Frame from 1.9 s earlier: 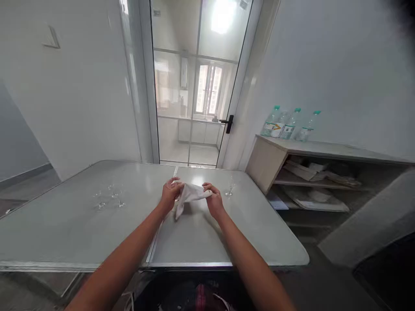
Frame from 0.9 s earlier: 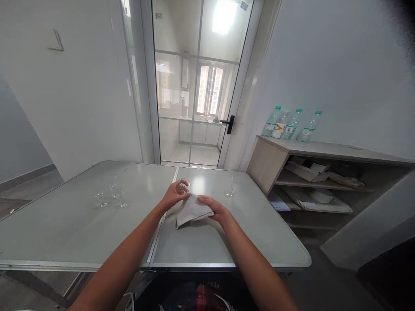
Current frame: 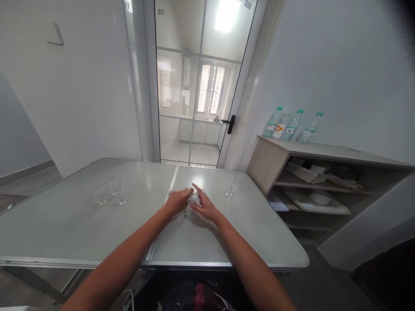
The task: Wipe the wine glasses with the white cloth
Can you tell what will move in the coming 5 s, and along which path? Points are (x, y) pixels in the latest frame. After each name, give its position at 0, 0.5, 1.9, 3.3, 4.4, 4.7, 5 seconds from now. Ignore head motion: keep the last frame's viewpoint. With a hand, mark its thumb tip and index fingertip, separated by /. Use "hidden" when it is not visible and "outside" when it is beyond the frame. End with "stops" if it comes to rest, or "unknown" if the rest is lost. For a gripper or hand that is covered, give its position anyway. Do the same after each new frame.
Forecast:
white cloth: (195, 198) (201, 191) (204, 192) (201, 193) (198, 188) (197, 187) (198, 197)
clear wine glass: (190, 199) (194, 192) (196, 193) (195, 193) (192, 187) (189, 192) (193, 200)
left hand: (185, 201)/(191, 196) (194, 197)/(197, 185) (197, 201)/(195, 190) (195, 200)/(193, 189) (192, 187)/(185, 190) (187, 195)/(185, 197) (192, 203)/(186, 205)
right hand: (192, 204)/(192, 185) (201, 189)/(204, 182) (211, 184)/(204, 181) (204, 189)/(200, 184) (199, 192)/(200, 179) (194, 198)/(189, 185) (198, 193)/(196, 195)

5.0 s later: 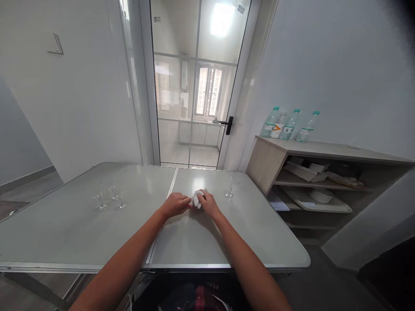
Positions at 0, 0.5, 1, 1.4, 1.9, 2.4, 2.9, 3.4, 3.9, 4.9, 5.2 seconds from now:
white cloth: (197, 199) (196, 192) (200, 200) (197, 195) (198, 193) (193, 197) (191, 202) (186, 211) (191, 203) (197, 198) (204, 196)
clear wine glass: (193, 201) (191, 189) (194, 202) (192, 189) (194, 190) (194, 189) (190, 190) (188, 191) (187, 189) (193, 198) (196, 200)
left hand: (192, 205)/(185, 207) (190, 189)/(183, 197) (196, 206)/(187, 208) (191, 190)/(184, 198) (195, 198)/(196, 203) (194, 198)/(193, 188) (195, 193)/(192, 187) (190, 191)/(189, 188) (191, 189)/(187, 186) (198, 204)/(194, 189) (200, 208)/(198, 192)
right hand: (197, 195)/(196, 196) (201, 190)/(197, 183) (200, 193)/(200, 197) (203, 190)/(198, 191) (196, 194)/(196, 193) (196, 200)/(197, 195) (192, 199)/(191, 193) (192, 202)/(190, 202) (191, 197)/(192, 200) (196, 195)/(195, 195) (198, 196)/(201, 193)

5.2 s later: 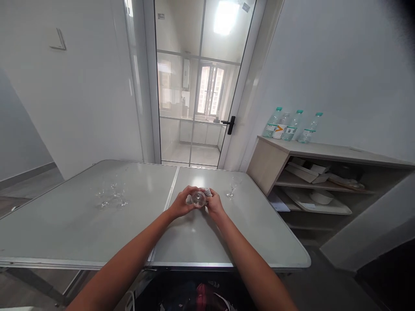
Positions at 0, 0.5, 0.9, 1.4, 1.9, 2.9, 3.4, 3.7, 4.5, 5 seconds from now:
white cloth: (205, 195) (202, 197) (200, 201) (193, 210) (205, 200) (214, 201) (202, 193) (195, 201) (192, 207) (191, 206)
clear wine glass: (198, 199) (197, 198) (191, 190) (191, 192) (208, 190) (222, 188) stops
clear wine glass: (122, 196) (122, 196) (122, 196) (122, 196) (122, 196) (122, 196) (122, 196) (122, 196) (124, 194) (149, 190)
left hand: (201, 206)/(200, 191) (202, 207)/(200, 190) (195, 192)/(189, 182) (194, 194)/(189, 184) (193, 190)/(187, 182) (191, 189)/(188, 186) (181, 182)/(177, 175) (154, 175)/(134, 169) (138, 184)/(141, 178) (160, 185)/(169, 182)
right hand: (200, 195)/(202, 192) (198, 197)/(200, 196) (201, 205)/(195, 198) (195, 216)/(187, 207) (206, 208)/(205, 201) (215, 204)/(216, 201) (199, 193)/(197, 190) (192, 201)/(192, 204) (190, 209)/(190, 210) (192, 209)/(187, 204)

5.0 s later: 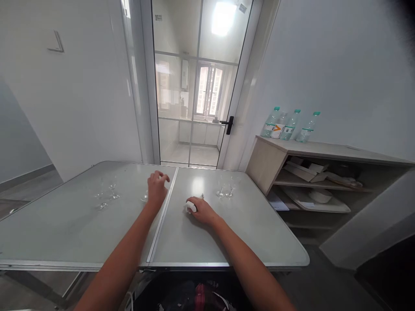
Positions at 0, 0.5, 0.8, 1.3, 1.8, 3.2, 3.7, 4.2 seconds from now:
white cloth: (191, 206) (195, 208) (198, 210) (195, 201) (198, 194) (193, 198) (201, 192) (196, 195)
clear wine glass: (148, 191) (193, 202) (201, 192) (188, 198) (189, 194) (186, 191) (191, 192) (192, 197)
left hand: (160, 186)/(168, 183) (201, 207)/(201, 213) (199, 196)/(195, 184) (180, 182)/(184, 180) (198, 197)/(193, 191) (189, 190)/(186, 185) (193, 196)/(190, 185) (196, 204)/(194, 192)

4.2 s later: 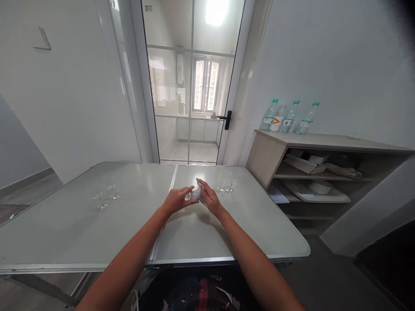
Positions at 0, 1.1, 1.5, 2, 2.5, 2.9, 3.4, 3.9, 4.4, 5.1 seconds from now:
white cloth: (196, 193) (203, 190) (201, 189) (202, 193) (202, 194) (203, 194) (205, 192) (206, 191) (197, 194) (198, 192)
left hand: (197, 201)/(194, 189) (196, 196)/(194, 186) (197, 196)/(195, 186) (196, 198)/(194, 188) (194, 198)/(193, 188) (195, 198)/(195, 188) (195, 199)/(194, 188) (194, 196)/(191, 189) (194, 196)/(191, 201) (195, 195)/(190, 203)
right hand: (202, 189)/(197, 180) (210, 182)/(205, 176) (208, 182)/(203, 179) (205, 184)/(200, 184) (208, 182)/(199, 183) (208, 182)/(201, 183) (212, 180)/(205, 182) (211, 181)/(212, 175) (207, 183)/(201, 182) (208, 184)/(202, 181)

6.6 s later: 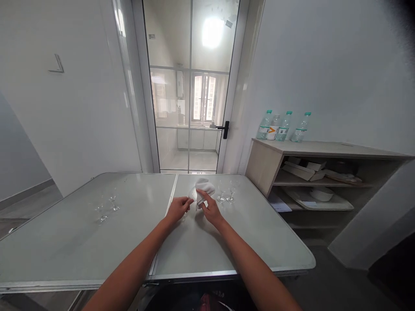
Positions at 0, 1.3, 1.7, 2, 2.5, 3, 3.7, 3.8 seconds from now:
white cloth: (204, 190) (193, 209) (194, 213) (191, 213) (191, 213) (196, 208) (196, 209) (192, 212)
left hand: (193, 199)/(188, 209) (194, 199)/(188, 190) (192, 198)/(190, 192) stops
right hand: (202, 202)/(197, 191) (192, 203)/(189, 206) (192, 205)/(192, 209) (192, 206)/(192, 210) (196, 201)/(193, 207) (192, 206)/(191, 204) (193, 206)/(192, 205) (190, 210)/(191, 209)

